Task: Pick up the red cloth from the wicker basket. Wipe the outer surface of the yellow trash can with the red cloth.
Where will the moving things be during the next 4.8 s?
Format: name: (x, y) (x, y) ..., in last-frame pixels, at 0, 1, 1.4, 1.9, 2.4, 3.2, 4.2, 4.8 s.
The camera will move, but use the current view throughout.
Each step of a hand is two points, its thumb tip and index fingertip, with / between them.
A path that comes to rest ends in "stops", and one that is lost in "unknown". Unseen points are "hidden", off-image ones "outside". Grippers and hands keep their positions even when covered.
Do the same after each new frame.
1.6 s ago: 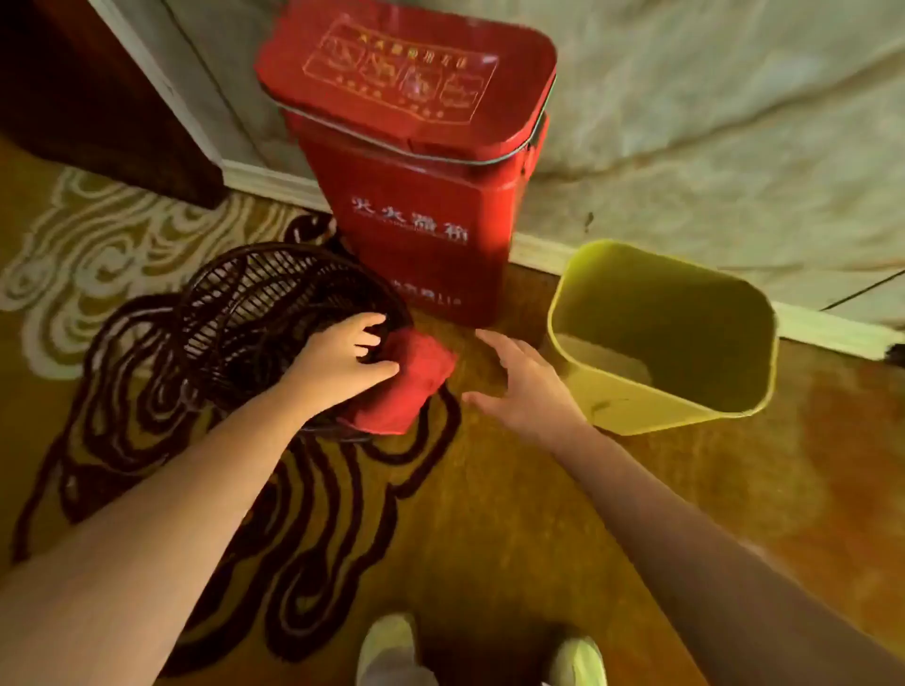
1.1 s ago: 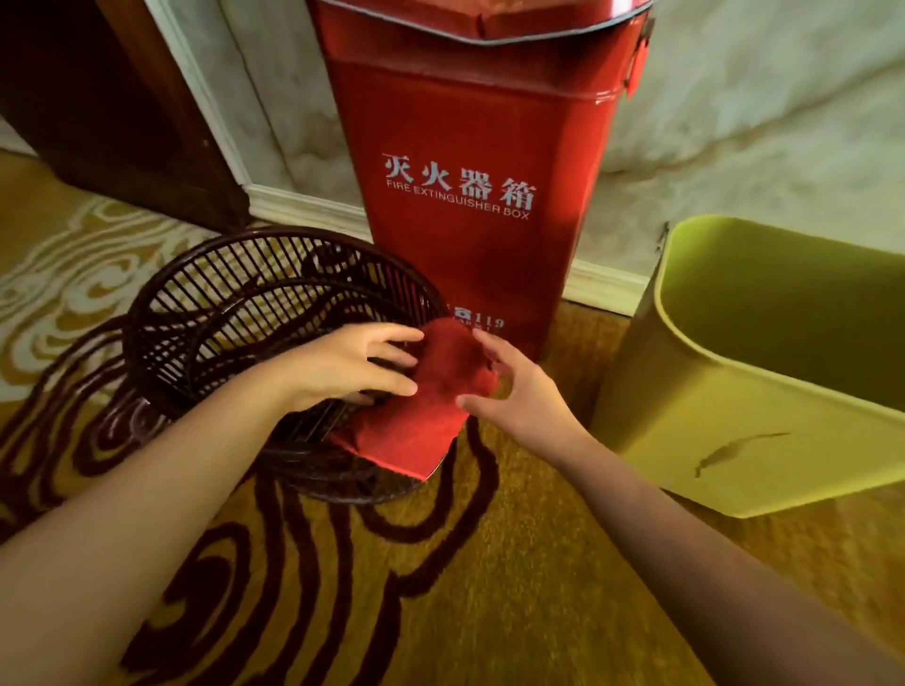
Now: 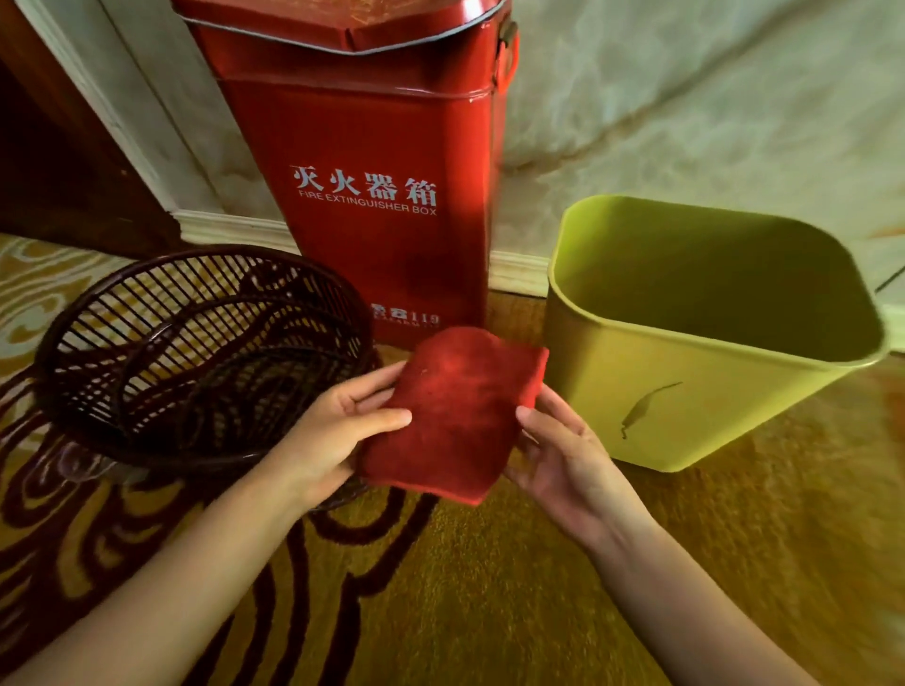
red cloth: (458, 412) (724, 499) (802, 277) (712, 302) (698, 361) (750, 368) (875, 313) (773, 293)
yellow trash can: (700, 332) (662, 336) (607, 353) (608, 349) (626, 343) (633, 344) (684, 336) (605, 329)
left hand: (412, 424)/(419, 363) (682, 300)/(701, 289) (644, 264)/(660, 245) (584, 276)/(640, 226) (607, 278)/(684, 228) (678, 272)/(718, 222) (818, 248)/(806, 237) (778, 223)/(744, 239)
right hand: (511, 421)/(502, 375) (759, 456)/(798, 410) (743, 299)/(777, 237) (638, 312)/(673, 248) (628, 362)/(650, 304) (770, 329)/(794, 303) (852, 312)/outside (770, 290)/(810, 238)

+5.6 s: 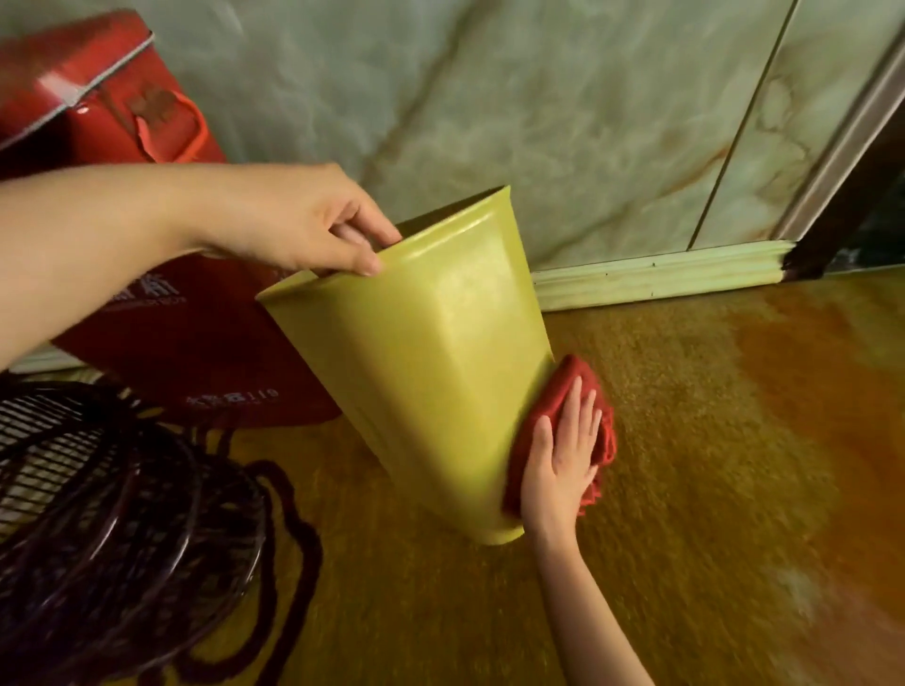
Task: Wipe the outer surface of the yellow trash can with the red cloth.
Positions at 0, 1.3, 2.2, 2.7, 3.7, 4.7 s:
red cloth: (559, 431) (561, 379) (513, 307) (528, 388) (524, 359) (549, 298)
yellow trash can: (431, 361) (432, 343) (456, 293) (428, 312) (424, 315) (476, 320)
left hand: (386, 273)/(419, 264) (379, 300)/(346, 302) (401, 317)/(439, 234) (358, 307)/(393, 238) (341, 343)/(327, 350) (465, 266)/(474, 264)
right hand: (546, 407)/(583, 372) (528, 340)/(553, 297) (479, 290)/(498, 239) (516, 355)/(548, 331) (518, 308)/(527, 280) (488, 276)/(538, 224)

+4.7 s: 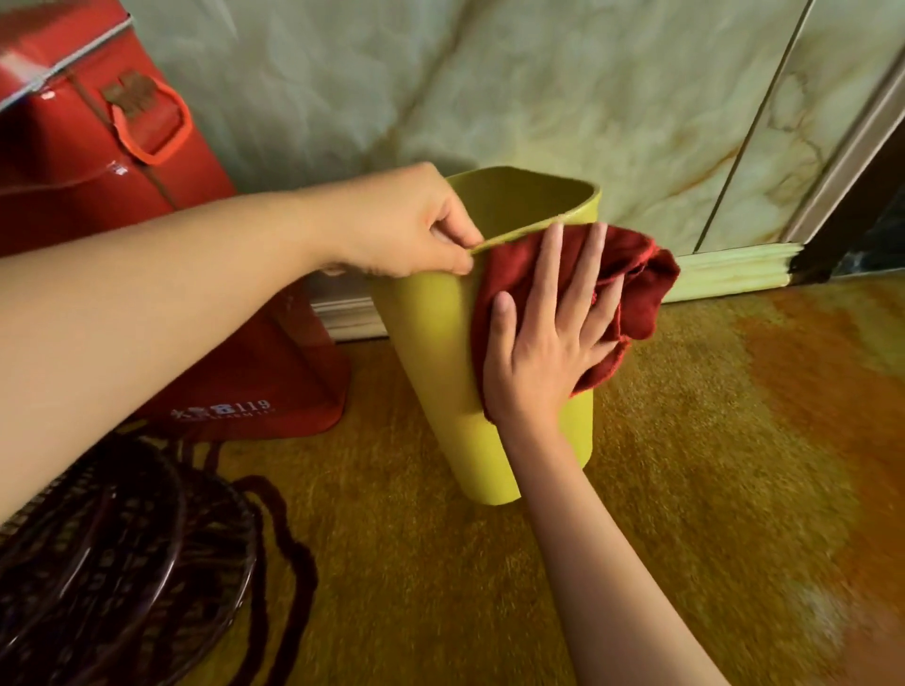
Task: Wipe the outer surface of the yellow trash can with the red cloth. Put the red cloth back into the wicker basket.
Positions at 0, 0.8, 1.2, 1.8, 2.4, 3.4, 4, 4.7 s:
red cloth: (568, 304) (597, 325) (587, 366) (575, 413) (589, 478) (418, 596) outside (123, 554)
yellow trash can: (488, 328) (500, 316) (541, 318) (524, 306) (546, 303) (575, 322) stops
left hand: (477, 269)/(487, 267) (430, 290)/(453, 284) (548, 298)/(555, 289) (561, 300)/(562, 290) (647, 347)/(633, 344) (382, 585)/(400, 561) outside (81, 538)/(114, 518)
right hand: (503, 280)/(556, 223) (524, 313)/(571, 259) unknown

